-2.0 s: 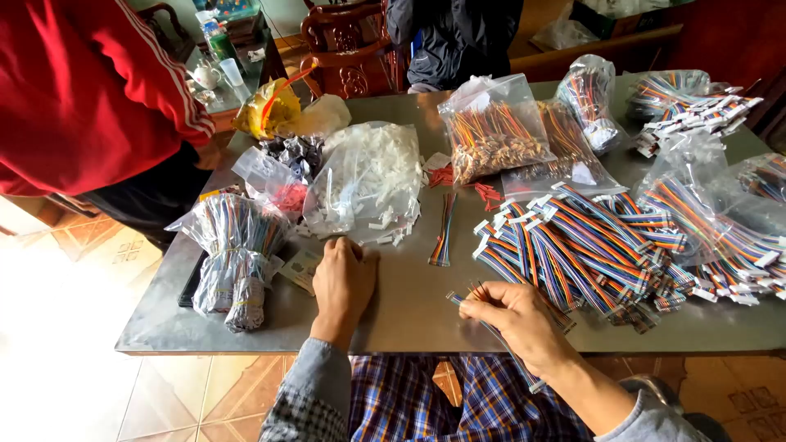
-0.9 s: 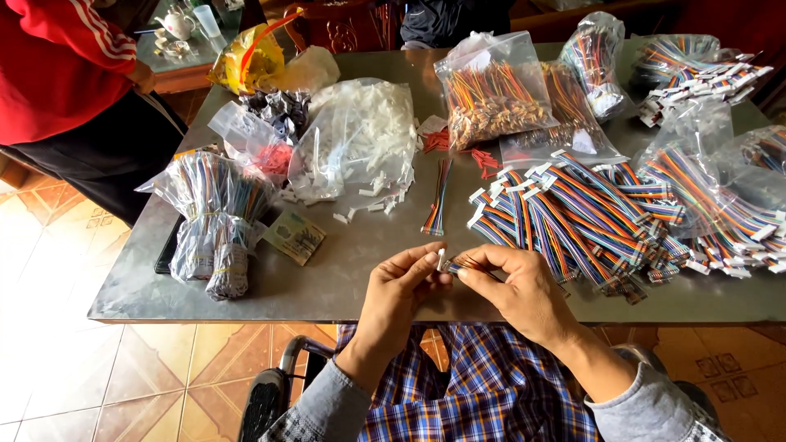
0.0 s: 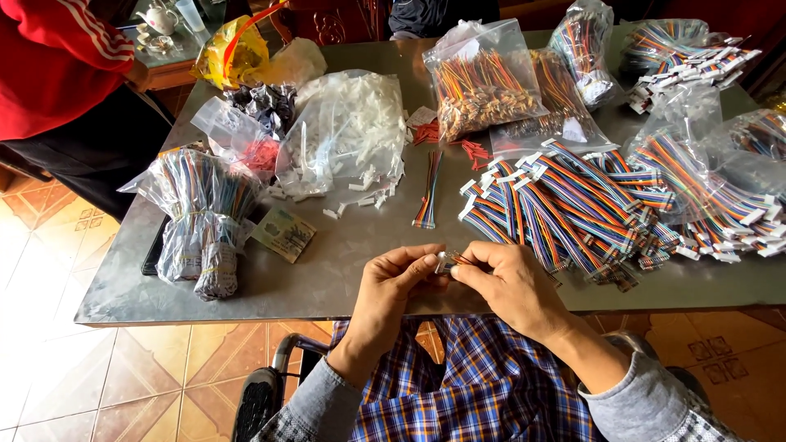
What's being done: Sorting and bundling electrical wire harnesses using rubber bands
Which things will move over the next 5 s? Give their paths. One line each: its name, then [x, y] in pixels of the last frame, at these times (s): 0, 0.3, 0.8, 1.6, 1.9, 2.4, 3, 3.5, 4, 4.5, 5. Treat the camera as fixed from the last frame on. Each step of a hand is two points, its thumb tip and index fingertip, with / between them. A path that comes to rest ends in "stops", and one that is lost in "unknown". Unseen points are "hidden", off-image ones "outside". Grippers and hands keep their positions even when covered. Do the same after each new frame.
multicolored ribbon wire harness: [461, 260] [464, 260] [461, 260] [457, 261] [456, 260] [453, 256] [492, 285] [452, 237] [471, 284] [464, 335] [472, 305]
small white plastic connector: [442, 262] [445, 262] [441, 262] [441, 260] [439, 262] [441, 252] [446, 206] [449, 167] [473, 220] [458, 237] [444, 255]
left hand: [435, 257]/[440, 248] [440, 267]/[443, 248] [439, 274]/[442, 252] [437, 271]/[441, 251] [432, 257]/[442, 254] [434, 252]/[434, 273] [503, 345]/[496, 338] [454, 298]/[448, 313] [475, 349]/[466, 361] [455, 266]/[447, 271] [446, 261]/[444, 269]
right hand: [455, 268]/[462, 287] [458, 271]/[469, 289] [456, 270]/[451, 278] [454, 269]/[455, 282] [448, 264]/[446, 281] [443, 269]/[438, 278] [490, 230]/[481, 231] [451, 283]/[451, 284] [478, 246]/[479, 244] [449, 281]/[452, 294] [453, 273]/[447, 276]

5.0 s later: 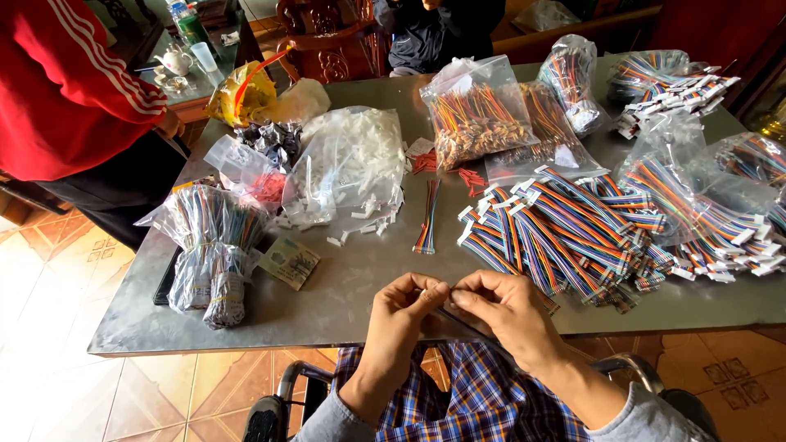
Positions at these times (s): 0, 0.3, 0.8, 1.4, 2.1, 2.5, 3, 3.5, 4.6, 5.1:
multicolored ribbon wire harness: [473, 329] [486, 330] [498, 346] [502, 346] [503, 350] [499, 343] [510, 364] [493, 290] hidden hidden
multicolored ribbon wire harness: [429, 217] [429, 217] [429, 217] [429, 217] [429, 217] [429, 217] [429, 217] [429, 217] [448, 242] [442, 253]
small white plastic connector: [444, 280] [435, 292] [438, 287] [443, 288] [444, 289] [440, 286] [443, 288] [448, 243] hidden hidden
left hand: [446, 286]/[444, 294] [435, 295]/[440, 298] [431, 287]/[440, 276] [439, 296]/[446, 282] [443, 296]/[446, 284] [438, 292]/[442, 280] [442, 296]/[445, 282] [440, 270]/[428, 243] [450, 296]/[433, 276] [444, 305]/[426, 280]
right hand: [453, 297]/[448, 301] [463, 288]/[462, 295] [459, 292]/[458, 302] [461, 290]/[471, 306] [462, 295]/[465, 306] [457, 293]/[460, 308] [455, 291]/[460, 306] [483, 274]/[477, 275] [449, 295]/[444, 297] [457, 301]/[447, 301]

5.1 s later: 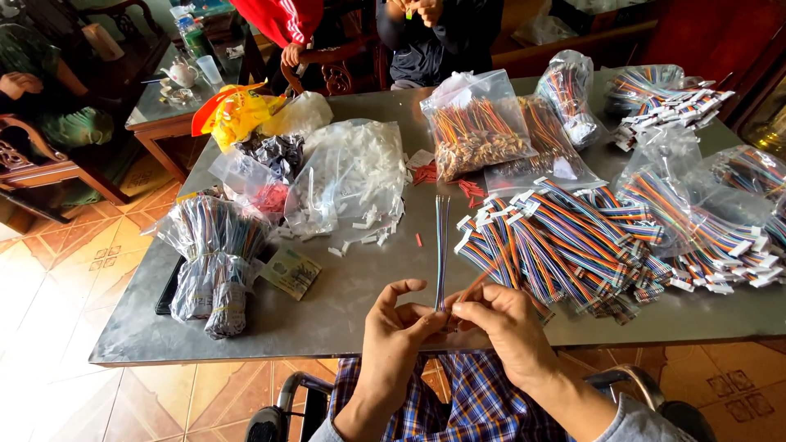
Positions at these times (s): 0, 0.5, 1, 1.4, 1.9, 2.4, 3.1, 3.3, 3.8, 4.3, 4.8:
multicolored ribbon wire harness: [441, 260] [433, 264] [432, 265] [455, 277] [471, 301] [471, 345] [473, 327] [479, 346] [487, 331] [460, 295] [453, 298]
left hand: [443, 311]/[426, 286] [444, 314]/[424, 287] [445, 315]/[423, 291] [457, 332]/[443, 289] [463, 361]/[449, 313] [449, 303]/[448, 298] [438, 292]/[432, 305] [442, 292]/[441, 302] [337, 255]/[334, 263] [426, 287]/[428, 287] [431, 289]/[439, 280]
right hand: [456, 307]/[446, 308] [455, 308]/[454, 311] [449, 312]/[446, 312] [443, 318]/[450, 325] [462, 286]/[459, 282] [447, 306]/[455, 313] [442, 305]/[432, 312] [446, 307]/[444, 315] [451, 297]/[454, 311] [457, 297]/[468, 315] [454, 302]/[459, 314]

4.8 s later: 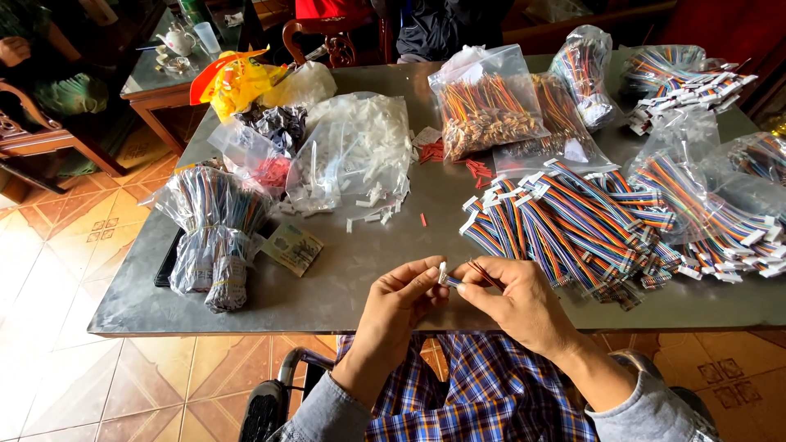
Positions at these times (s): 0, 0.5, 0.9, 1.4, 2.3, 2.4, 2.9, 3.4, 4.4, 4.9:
small white plastic connector: [442, 273] [446, 278] [449, 281] [445, 282] [444, 277] [446, 278] [446, 278] [446, 276] [449, 274] [456, 225]
left hand: [437, 272]/[445, 263] [442, 276]/[448, 267] [443, 287]/[451, 267] [442, 289]/[451, 273] [442, 282]/[446, 267] [443, 283]/[447, 269] [443, 282]/[448, 271] [442, 280]/[447, 268] [445, 271]/[445, 292] [493, 341]/[488, 357]
right hand: [461, 286]/[466, 299] [463, 288]/[481, 305] [464, 292]/[480, 309] [463, 291]/[478, 307] [458, 289]/[453, 290] [462, 284]/[465, 295] [457, 285]/[459, 298] [456, 287]/[456, 299] [451, 292]/[448, 306] [485, 263]/[457, 260]

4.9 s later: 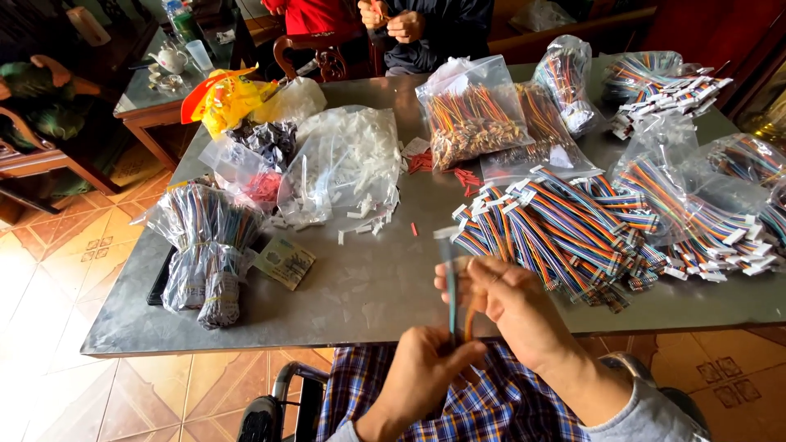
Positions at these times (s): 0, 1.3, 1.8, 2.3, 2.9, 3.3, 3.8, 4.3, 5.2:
multicolored ribbon wire harness: [456, 297] [474, 298] [471, 353] [490, 340] [500, 346] [503, 347] [496, 344] [505, 366] [467, 300]
small white plastic connector: [445, 232] [473, 237] hidden hidden [437, 291] [440, 289] [438, 288] [441, 292] [416, 254]
left hand: [485, 346]/[481, 362] [495, 361]/[489, 381] [437, 289]/[429, 302] [428, 296]/[429, 300] [429, 287]/[437, 281] [438, 298]/[440, 284] [439, 297]/[437, 282] [441, 297]/[441, 289] [417, 259]/[420, 245]
right hand: [473, 268]/[446, 267] [482, 259]/[478, 258] [443, 307]/[445, 316] [455, 286]/[455, 297] [455, 292]/[455, 303] [458, 291]/[457, 303] [453, 293]/[454, 308] [446, 295]/[454, 314] [459, 300]/[462, 306]

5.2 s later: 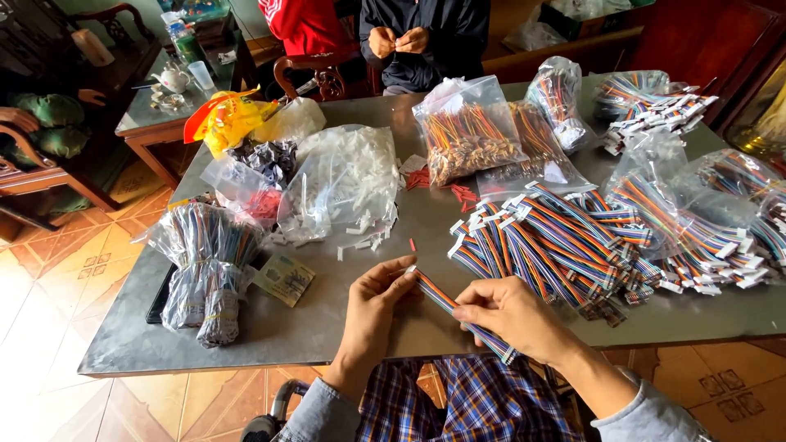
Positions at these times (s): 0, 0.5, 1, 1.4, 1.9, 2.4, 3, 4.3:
multicolored ribbon wire harness: [462, 314] [485, 284] [511, 263] hidden hidden hidden hidden hidden
small white plastic connector: [411, 269] [448, 231] [483, 206] hidden hidden hidden hidden hidden
pile of multicolored wire harnesses: [555, 250] [555, 250] [555, 250] [543, 255] [480, 266] [458, 272] [404, 269] [401, 256]
clear zip bag of orange wires: [468, 130] [468, 130] [468, 130] [468, 130] [468, 130] [468, 130] [468, 130] [450, 119]
left hand: [413, 274]/[415, 260] [446, 307]/[439, 267] [414, 263]/[393, 224] [482, 332]/[466, 260] [448, 304]/[424, 258] [418, 286]/[408, 256] [402, 276]/[366, 241] [390, 268]/[369, 234]
right hand: [454, 314]/[457, 320] [480, 281]/[481, 287] [508, 256]/[511, 249] [533, 249]/[562, 222] [539, 234]/[567, 210] [516, 269]/[519, 247] [465, 221]/[466, 234] [441, 173]/[424, 175]

